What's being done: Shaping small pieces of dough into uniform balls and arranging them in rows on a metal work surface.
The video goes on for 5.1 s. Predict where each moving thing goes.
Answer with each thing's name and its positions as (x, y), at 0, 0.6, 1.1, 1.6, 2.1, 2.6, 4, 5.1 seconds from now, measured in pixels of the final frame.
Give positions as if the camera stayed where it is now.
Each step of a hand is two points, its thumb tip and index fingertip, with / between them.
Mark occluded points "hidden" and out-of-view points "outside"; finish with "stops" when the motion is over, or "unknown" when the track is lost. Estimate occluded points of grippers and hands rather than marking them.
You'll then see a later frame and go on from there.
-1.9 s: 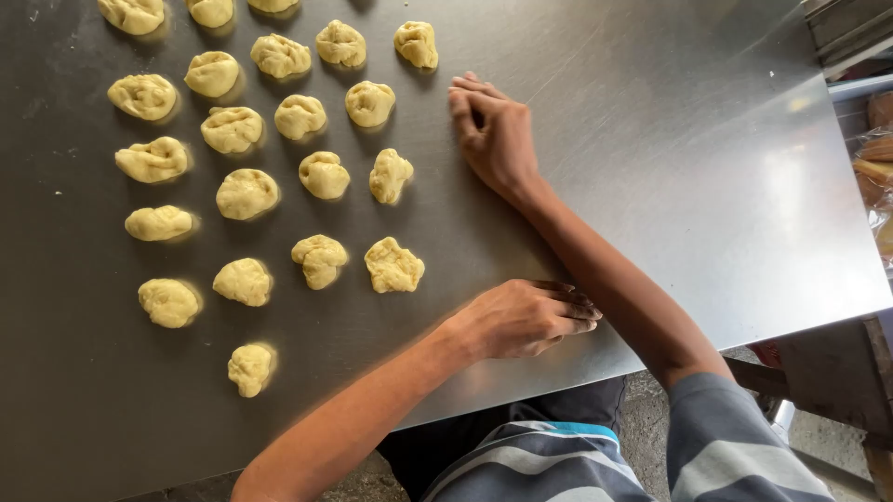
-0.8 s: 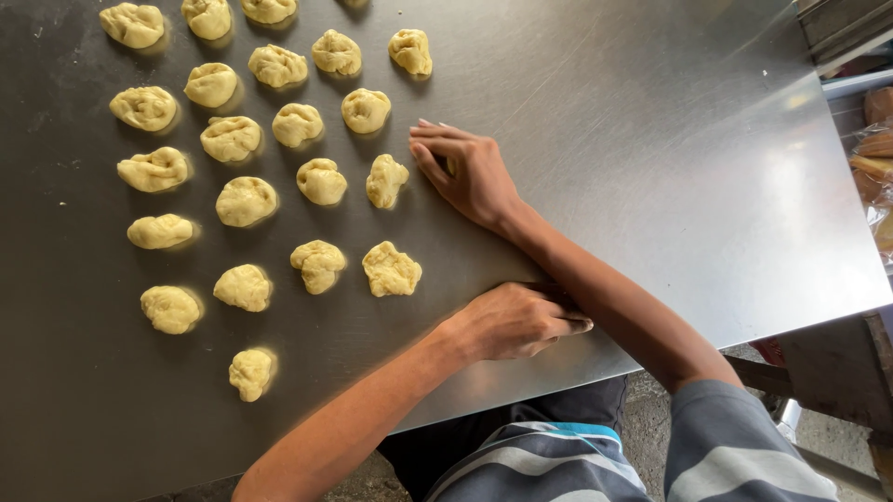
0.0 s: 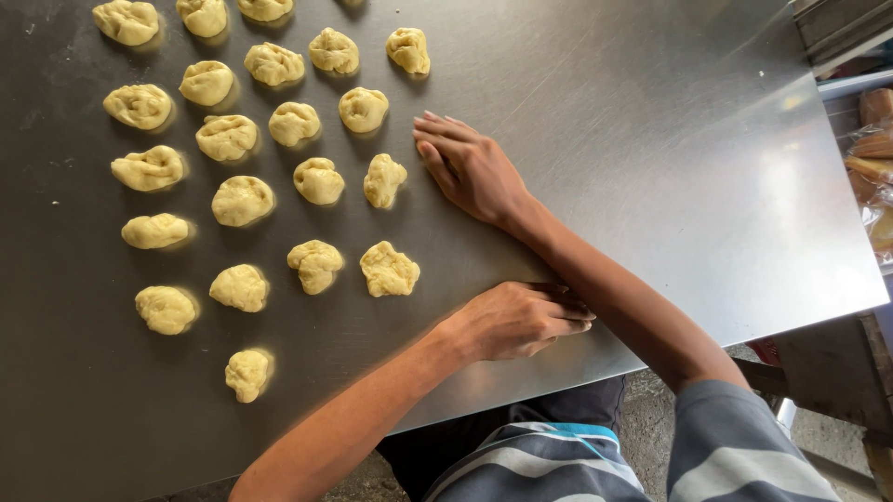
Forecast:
small yellow dough ball: hidden hidden (475, 149) (472, 155) (469, 161) (465, 168) hidden (461, 159)
left hand: (561, 330)/(587, 327) (560, 326)/(583, 325) (561, 328)/(589, 323) (557, 329)/(586, 324) (564, 326)/(582, 327) (570, 330)/(579, 333) (567, 329)/(569, 332) (556, 325)/(586, 322)
right hand: (421, 144)/(405, 135) (418, 98)/(407, 92) (477, 115)/(469, 99) (437, 143)/(420, 131) (415, 108)/(403, 94) (471, 126)/(463, 112) (438, 164)/(432, 141) (465, 108)/(454, 96)

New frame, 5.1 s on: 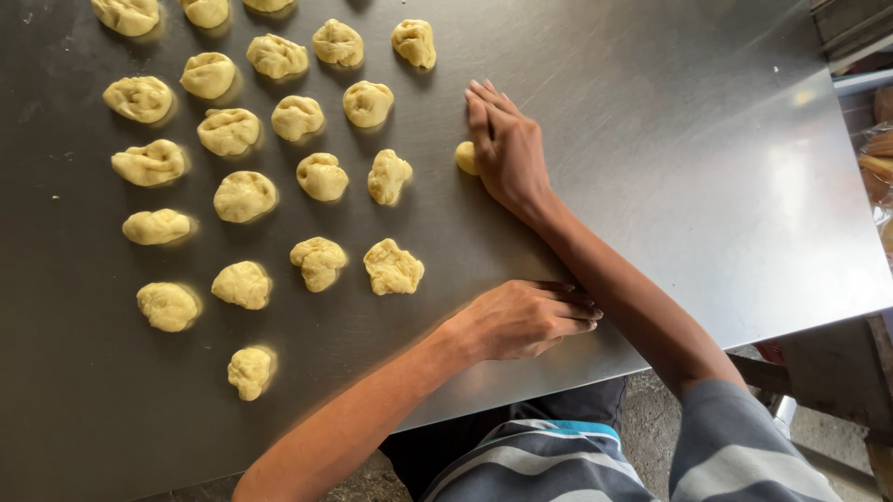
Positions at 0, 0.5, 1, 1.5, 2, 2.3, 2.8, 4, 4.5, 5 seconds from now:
small yellow dough ball: (469, 158) (468, 164) (467, 171) (478, 191) (479, 184) (479, 179) hidden (479, 160) (481, 166) (483, 172)
left hand: (563, 328)/(593, 325) (574, 332)/(575, 335) (566, 329)/(588, 327) (571, 331)/(585, 331) (554, 324)/(588, 326) (562, 326)/(596, 321) (567, 326)/(561, 336) (565, 326)/(595, 324) (567, 324)/(554, 338) (569, 330)/(590, 329)
right hand: (474, 105)/(462, 92) (438, 187)/(427, 166) (451, 95)/(439, 91) (477, 163)/(470, 145) (412, 150)/(406, 130) (479, 154)/(474, 135) (416, 157)/(408, 138) (485, 108)/(473, 94) (417, 181)/(403, 163) (471, 88)/(459, 82)

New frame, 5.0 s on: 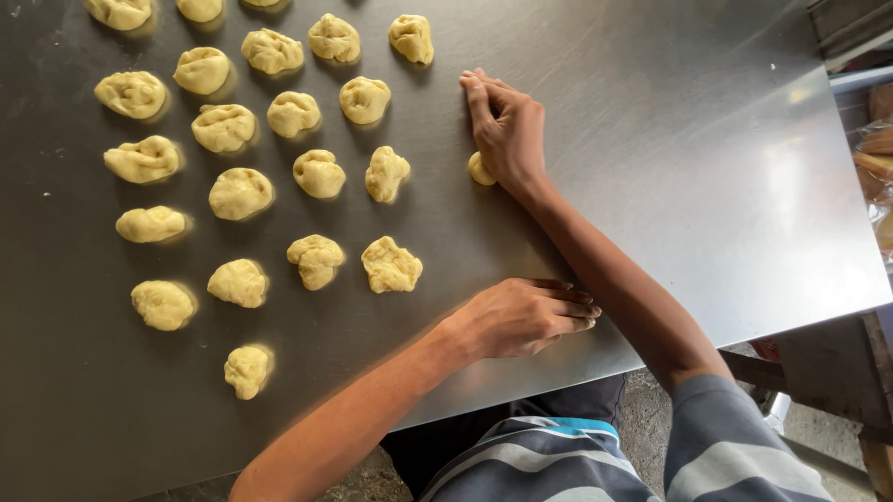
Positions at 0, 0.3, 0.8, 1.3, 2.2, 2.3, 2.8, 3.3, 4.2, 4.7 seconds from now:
small yellow dough ball: (481, 169) (477, 160) (470, 146) (475, 173) (480, 133) (458, 124) (485, 148) (480, 154) (471, 165) hidden
left hand: (568, 328)/(589, 326) (567, 322)/(555, 331) (555, 327)/(591, 321) (556, 322)/(593, 321) (564, 326)/(594, 320) (559, 323)/(591, 319) (560, 326)/(592, 322) (564, 333)/(569, 335) (573, 328)/(582, 331) (554, 323)/(588, 322)
right hand: (470, 84)/(457, 78) (415, 168)/(402, 152) (466, 80)/(454, 73) (473, 156)/(468, 133) (485, 81)/(476, 73) (455, 66)/(445, 62) (494, 122)/(483, 114) (425, 148)/(416, 135) (469, 151)/(463, 137) (412, 109)/(406, 95)

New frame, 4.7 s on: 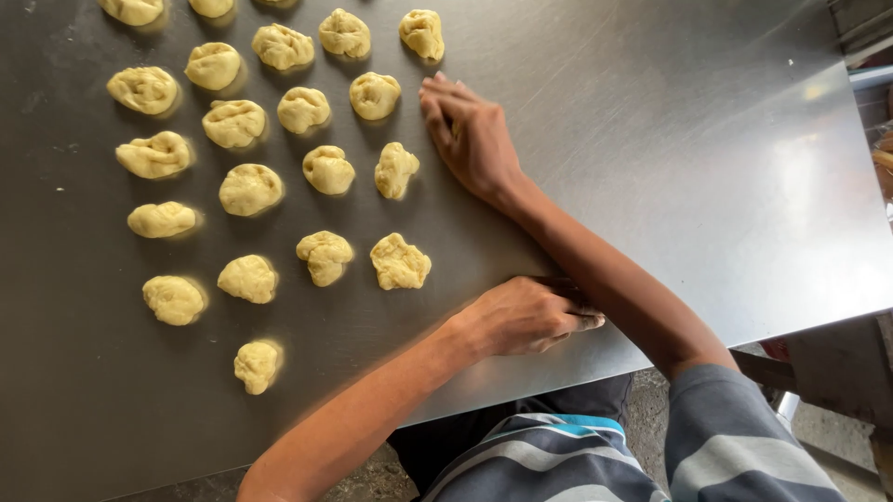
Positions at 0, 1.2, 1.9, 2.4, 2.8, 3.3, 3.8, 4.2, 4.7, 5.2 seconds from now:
small yellow dough ball: hidden (494, 144) (478, 161) hidden hidden hidden hidden hidden hidden hidden
left hand: (565, 322)/(599, 321) (574, 324)/(602, 321) (569, 324)/(595, 322) (571, 328)/(563, 331) (558, 325)/(598, 321) (567, 326)/(597, 324) (581, 327)/(587, 329) (564, 321)/(599, 318) stops
right hand: (425, 104)/(418, 91) (504, 102)/(495, 95) (480, 141)/(471, 132) (428, 144)/(420, 130) (454, 94)/(446, 83) (462, 110)/(457, 91) (459, 131)/(453, 113) (423, 130)/(414, 104) (419, 96)/(417, 72) (453, 85)/(450, 62)

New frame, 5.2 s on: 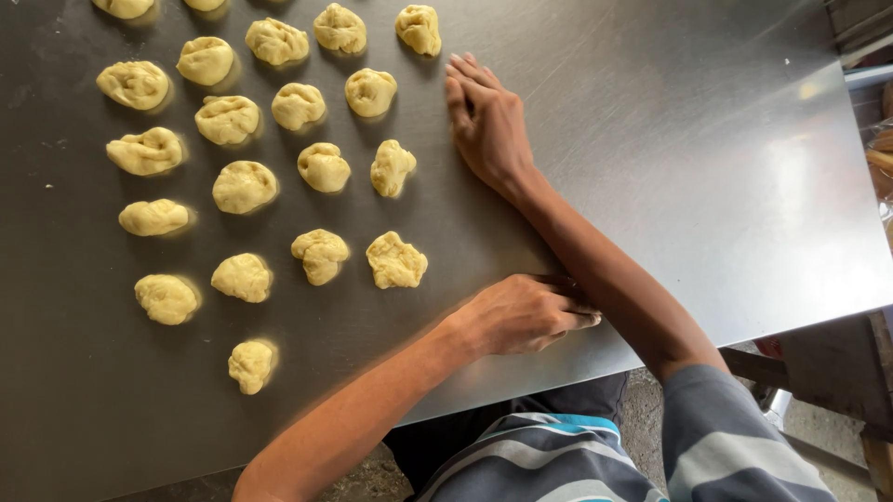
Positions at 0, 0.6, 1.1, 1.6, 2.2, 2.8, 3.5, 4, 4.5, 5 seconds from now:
left hand: (565, 323)/(597, 320) (569, 325)/(599, 321) (567, 324)/(597, 322) (564, 326)/(596, 322) (565, 326)/(596, 322) (564, 326)/(597, 324) (564, 325)/(596, 321) (567, 325)/(598, 323) (568, 324)/(598, 324) (573, 330)/(582, 332)
right hand: (448, 85)/(445, 62) (476, 78)/(468, 68) (480, 104)/(473, 88) (462, 115)/(460, 91) (457, 108)/(457, 82) (460, 113)/(460, 89) (448, 92)/(446, 70) (466, 97)/(463, 74) (472, 109)/(467, 89) (455, 134)/(449, 114)

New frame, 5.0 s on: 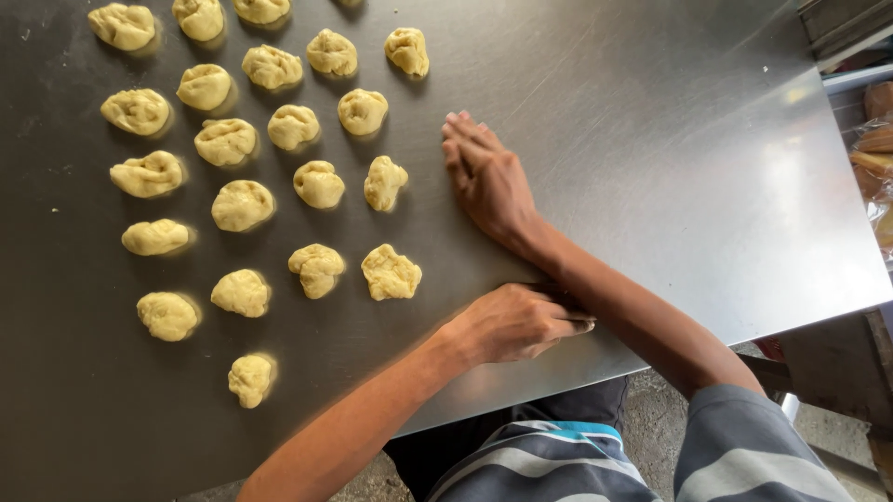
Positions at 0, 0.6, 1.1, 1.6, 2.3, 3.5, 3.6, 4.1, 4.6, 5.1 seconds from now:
left hand: (568, 332)/(577, 334) (571, 333)/(568, 336) (560, 333)/(568, 336) (564, 329)/(582, 330) (551, 327)/(585, 325) (561, 332)/(565, 338) (565, 333)/(571, 337) (557, 332)/(556, 337) (558, 329)/(587, 327) (562, 330)/(589, 325)
right hand: (445, 145)/(439, 126) (444, 152)/(438, 136) (417, 148)/(410, 127) (417, 109)/(409, 97) (416, 133)/(407, 114) (417, 147)/(409, 128) (426, 161)/(419, 143) (408, 135)/(400, 118) (422, 107)/(416, 93) (469, 121)/(461, 106)

